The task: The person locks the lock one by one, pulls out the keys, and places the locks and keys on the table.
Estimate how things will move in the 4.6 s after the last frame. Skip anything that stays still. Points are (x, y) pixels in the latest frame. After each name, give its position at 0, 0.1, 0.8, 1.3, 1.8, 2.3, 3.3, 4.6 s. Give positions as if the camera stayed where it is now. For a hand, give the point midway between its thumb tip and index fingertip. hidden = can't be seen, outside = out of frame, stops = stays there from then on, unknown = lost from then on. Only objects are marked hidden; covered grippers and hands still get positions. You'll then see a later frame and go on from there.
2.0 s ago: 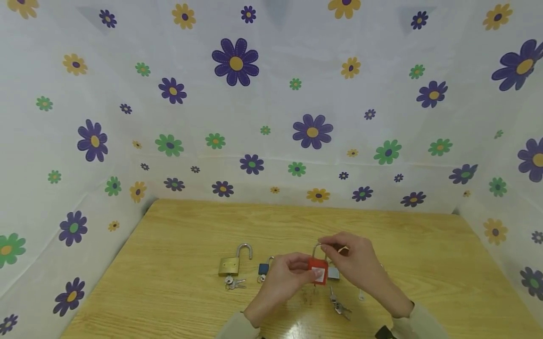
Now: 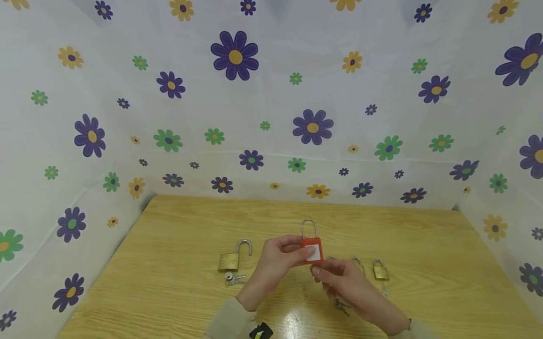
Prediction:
red padlock: (312, 250) (312, 249) (313, 250) (314, 251) (314, 251) (314, 250) (313, 249) (302, 240)
large silver key: (316, 269) (316, 269) (317, 270) (318, 271) (316, 270) (317, 269) (315, 268) (315, 288)
left hand: (301, 240) (301, 240) (302, 239) (302, 240) (302, 238) (303, 237) (302, 237) (290, 228)
right hand: (301, 263) (303, 265) (305, 266) (305, 268) (305, 267) (305, 267) (303, 264) (307, 287)

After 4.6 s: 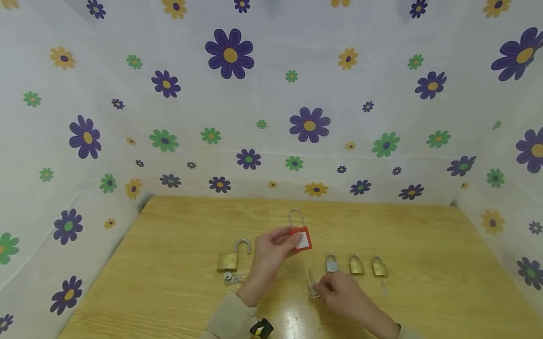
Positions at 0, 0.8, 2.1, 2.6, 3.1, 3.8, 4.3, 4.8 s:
red padlock: (300, 238) (301, 243) (296, 248) (302, 261) stops
large silver key: (314, 286) (304, 290) stops
left hand: (288, 227) (290, 231) (286, 236) (292, 249) (292, 253) (287, 250) (254, 255) (254, 260)
right hand: (306, 285) (300, 287) (312, 276) (344, 263) (348, 264) (347, 266) (340, 265) (342, 267)

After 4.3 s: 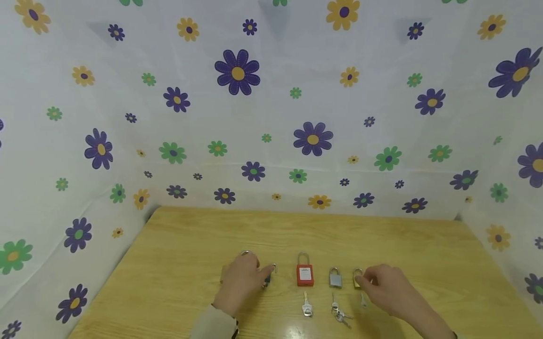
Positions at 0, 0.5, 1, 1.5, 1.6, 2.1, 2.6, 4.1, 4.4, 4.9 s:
small blue padlock: (267, 277) (268, 274) (273, 269) (289, 266) (291, 268) (301, 277) (304, 280) stops
left hand: (257, 266) (258, 270) (268, 264) (285, 263) (287, 265) (296, 272) (300, 278) stops
right hand: (344, 277) (346, 279) (340, 277) (315, 264) (312, 263) (302, 270) stops

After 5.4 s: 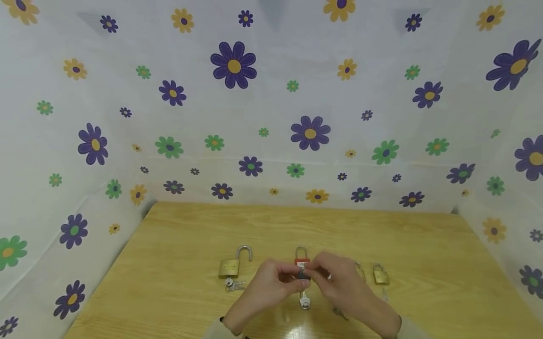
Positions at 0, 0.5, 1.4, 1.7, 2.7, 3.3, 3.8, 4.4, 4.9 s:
small blue padlock: (303, 274) (291, 261) (298, 263) (298, 263) (280, 258) (275, 263) (275, 263) (275, 267) (275, 267)
small silver key: hidden hidden (302, 275) (302, 275) (302, 279) (301, 283) (302, 284) (302, 285) (299, 288)
left hand: (300, 272) (289, 254) (293, 253) (292, 254) (273, 249) (269, 255) (267, 259) stops
right hand: (295, 267) (294, 261) (290, 269) (289, 270) (292, 275) (291, 279) stops

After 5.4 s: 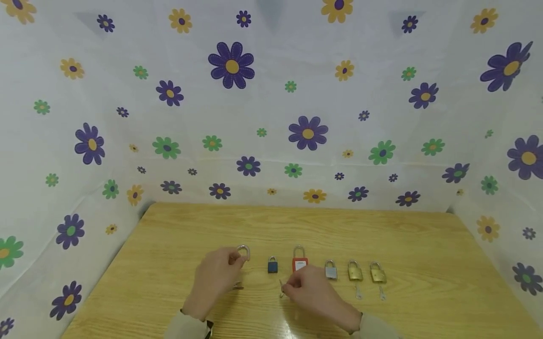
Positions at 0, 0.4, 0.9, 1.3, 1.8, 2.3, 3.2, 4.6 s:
large brass padlock: (233, 264) (233, 264) (232, 268) (232, 267) (231, 266) (235, 265) (236, 261) (277, 271)
bunch of silver keys: (238, 286) (238, 286) (238, 286) (238, 286) (238, 286) (242, 283) hidden (271, 288)
left hand: (239, 256) (226, 259) (224, 259) (227, 261) (225, 266) (229, 266) (232, 263) (271, 262)
right hand: (275, 284) (271, 282) (275, 284) (272, 286) (269, 286) (276, 283) (295, 269) (285, 249)

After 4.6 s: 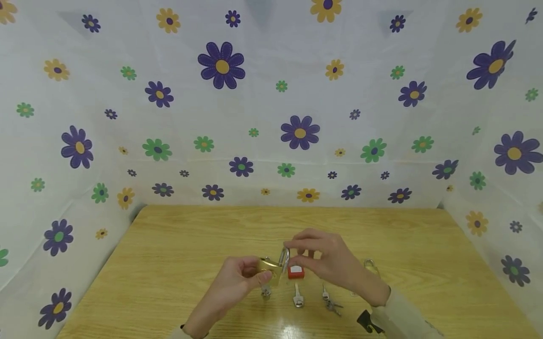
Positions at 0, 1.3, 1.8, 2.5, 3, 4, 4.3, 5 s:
large brass padlock: (270, 271) (277, 273) (277, 273) (278, 273) (280, 271) (283, 272) (281, 266) (272, 249)
bunch of silver keys: (263, 288) (272, 291) (271, 291) (273, 292) (273, 293) (283, 293) (284, 286) (280, 272)
left hand: (265, 263) (275, 264) (275, 262) (275, 261) (277, 261) (280, 262) (278, 253) (267, 237)
right hand: (278, 249) (276, 247) (275, 249) (275, 250) (277, 252) (271, 245) (276, 236) (272, 263)

